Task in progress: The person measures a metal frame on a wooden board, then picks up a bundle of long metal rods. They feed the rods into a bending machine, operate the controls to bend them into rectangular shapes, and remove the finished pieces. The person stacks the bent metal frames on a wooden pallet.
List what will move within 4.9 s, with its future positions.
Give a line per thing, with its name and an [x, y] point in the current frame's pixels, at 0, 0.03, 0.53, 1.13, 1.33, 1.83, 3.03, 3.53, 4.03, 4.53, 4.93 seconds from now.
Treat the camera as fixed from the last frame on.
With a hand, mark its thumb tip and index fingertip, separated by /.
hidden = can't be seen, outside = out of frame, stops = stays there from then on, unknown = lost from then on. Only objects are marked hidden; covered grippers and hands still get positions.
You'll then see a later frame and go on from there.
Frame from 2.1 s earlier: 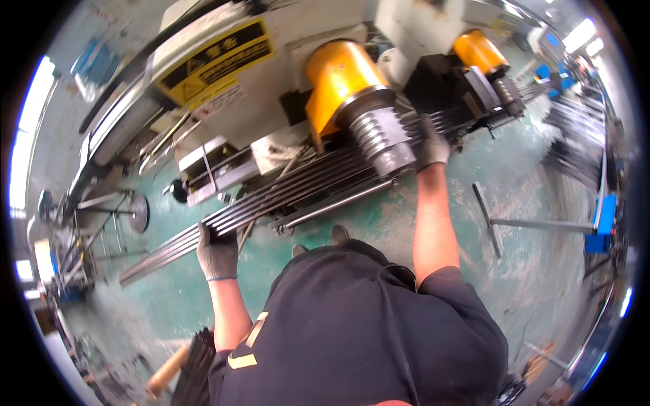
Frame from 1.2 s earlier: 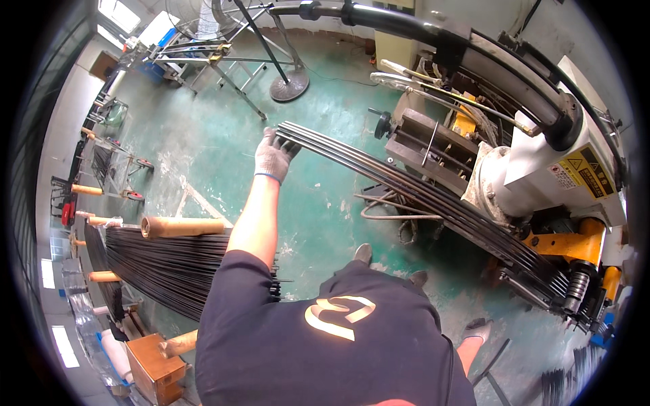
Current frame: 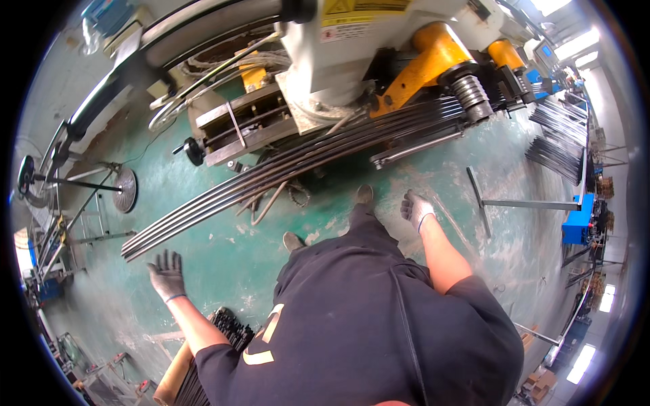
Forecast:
bundle of long black metal rods: [406, 122] [406, 122] [406, 122] [406, 122] [406, 122] [406, 122] [439, 87] [428, 87] [433, 87] stops
left hand: [149, 262]/[159, 252] [158, 260]/[169, 252] [327, 206]/[319, 198] [353, 201]/[349, 203] [352, 226]/[349, 227] [341, 218]/[339, 215] unknown
right hand: [410, 190]/[405, 197] [412, 192]/[407, 198] [438, 160]/[438, 165] [465, 203]/[466, 207] [464, 196]/[464, 199] [477, 171]/[474, 175] [570, 56]/[567, 58] [570, 28]/[563, 25] stops

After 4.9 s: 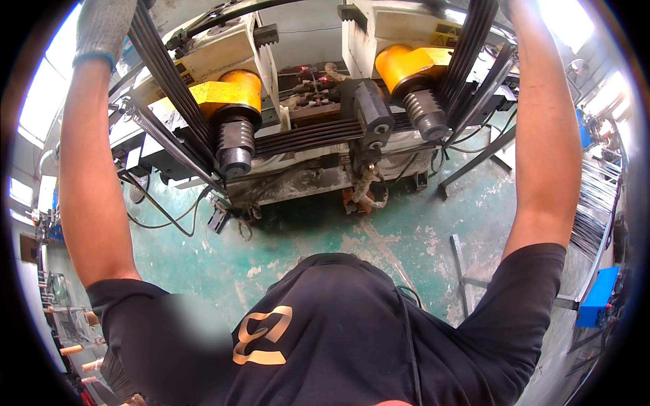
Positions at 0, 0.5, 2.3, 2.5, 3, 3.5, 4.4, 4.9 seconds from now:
bundle of long black metal rods: [319, 135] [321, 144] [333, 251] [324, 299] [336, 351] [321, 390] outside outside
left hand: outside [135, 20]/[135, 19] [113, 146]/[123, 140] [188, 222]/[188, 211] [237, 319]/[233, 313] [246, 378]/[243, 375] outside outside
right hand: outside outside [553, 115]/[558, 104] [488, 230]/[484, 226] [412, 316]/[410, 313] [401, 367]/[402, 362] [358, 400]/[361, 396] outside

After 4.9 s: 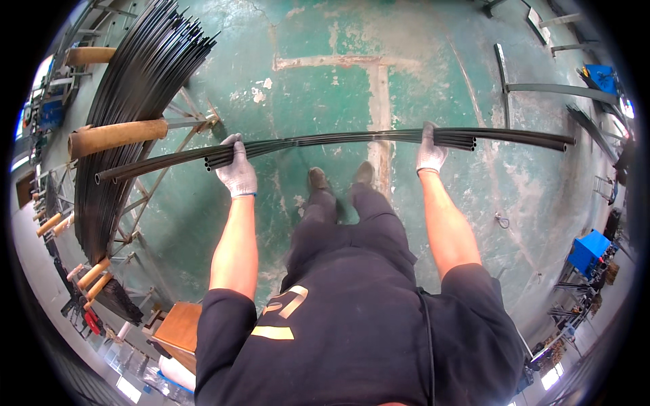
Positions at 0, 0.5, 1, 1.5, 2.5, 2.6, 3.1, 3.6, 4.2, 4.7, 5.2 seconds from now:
bundle of long black metal rods: [333, 138] [334, 142] [341, 145] [338, 154] [336, 163] [336, 165] [335, 164] [337, 164] [326, 160] [330, 160] [343, 153]
left hand: [239, 142]/[237, 136] [247, 160]/[244, 153] [245, 164]/[243, 158] [237, 165]/[235, 160] [242, 162]/[241, 157] [242, 162]/[240, 157] [242, 168]/[240, 164] [242, 173]/[240, 169] [247, 169]/[243, 164] [246, 167]/[244, 162] [240, 163]/[237, 159]
right hand: [429, 124]/[428, 124] [427, 140]/[428, 137] [434, 147]/[435, 142] [444, 152]/[450, 144] [456, 150]/[459, 148] [456, 150]/[458, 148] stops

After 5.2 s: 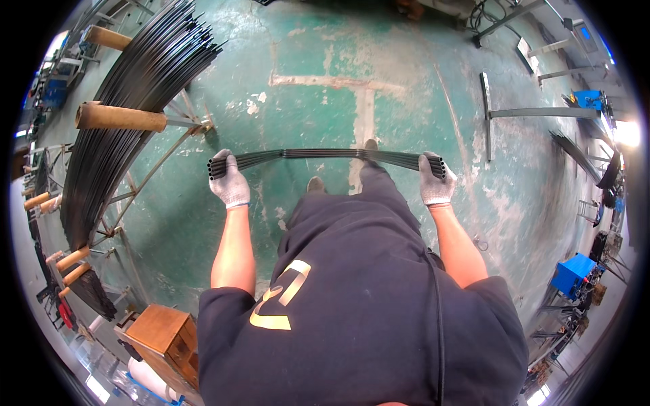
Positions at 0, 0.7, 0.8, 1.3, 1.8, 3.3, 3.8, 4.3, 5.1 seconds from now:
bundle of long black metal rods: [323, 153] [320, 154] [321, 155] [321, 159] [312, 162] [312, 157] [308, 157] [301, 159] [310, 157]
single black metal rod: hidden hidden hidden hidden hidden [316, 146] [330, 115] [298, 118] [283, 112]
left hand: [231, 156]/[228, 152] [229, 160]/[227, 155] [229, 159]/[226, 153] [234, 167]/[221, 157] [232, 169]/[218, 159] [227, 162]/[225, 157] [228, 162]/[226, 157] [231, 169]/[229, 164] [224, 177]/[226, 173]
right hand: [423, 159]/[426, 155] [423, 160]/[427, 156] [421, 160]/[428, 152] [416, 168]/[435, 149] [417, 169]/[437, 151] [449, 103]/[454, 104] [448, 89]/[454, 97] [301, 142]/[308, 140] [234, 185]/[233, 179]

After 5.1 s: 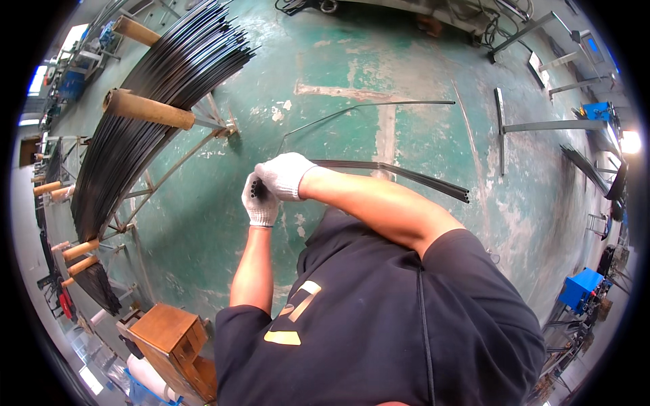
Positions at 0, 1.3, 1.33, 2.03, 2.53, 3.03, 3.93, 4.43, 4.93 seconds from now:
single black metal rod: [321, 119] [322, 123] [324, 125] [344, 158] hidden hidden hidden hidden hidden
left hand: [258, 177]/[260, 173] [267, 168]/[262, 162] [267, 168]/[262, 162] [265, 166]/[262, 161] [265, 166]/[263, 161] [264, 166]/[262, 161] [268, 170]/[258, 160] [264, 166]/[260, 161] [263, 167]/[260, 163]
right hand: [272, 184]/[270, 178] [445, 115]/[444, 117] [445, 118]/[444, 119] [457, 164]/[455, 163] [469, 170]/[471, 156] [448, 171]/[457, 160] [445, 171]/[459, 159] [448, 169]/[454, 165] [449, 169]/[452, 165]

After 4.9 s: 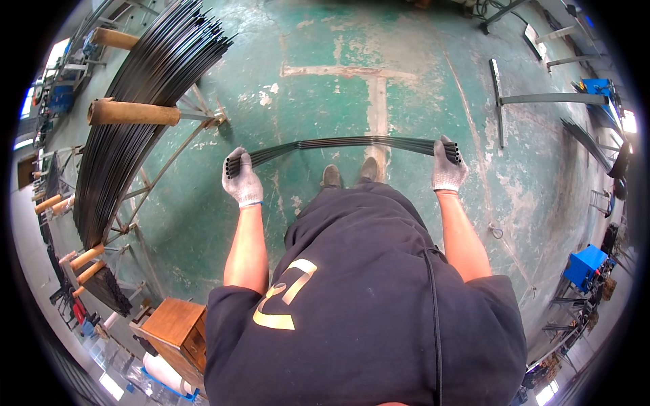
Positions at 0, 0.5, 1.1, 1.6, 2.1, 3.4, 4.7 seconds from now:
bundle of long black metal rods: [335, 142] [334, 142] [333, 142] [338, 143] [341, 143] [399, 180] [589, 230]
left hand: [245, 155]/[242, 151] [243, 154]/[239, 150] [244, 153]/[239, 147] [250, 155]/[237, 146] [248, 156]/[235, 146] [270, 141]/[262, 133] [572, 68]/[575, 77]
right hand: [439, 143]/[443, 138] [439, 145]/[443, 139] [439, 145]/[444, 138] [429, 151]/[451, 133] [424, 155]/[449, 134] [422, 128]/[424, 126] [592, 232]/[592, 229]

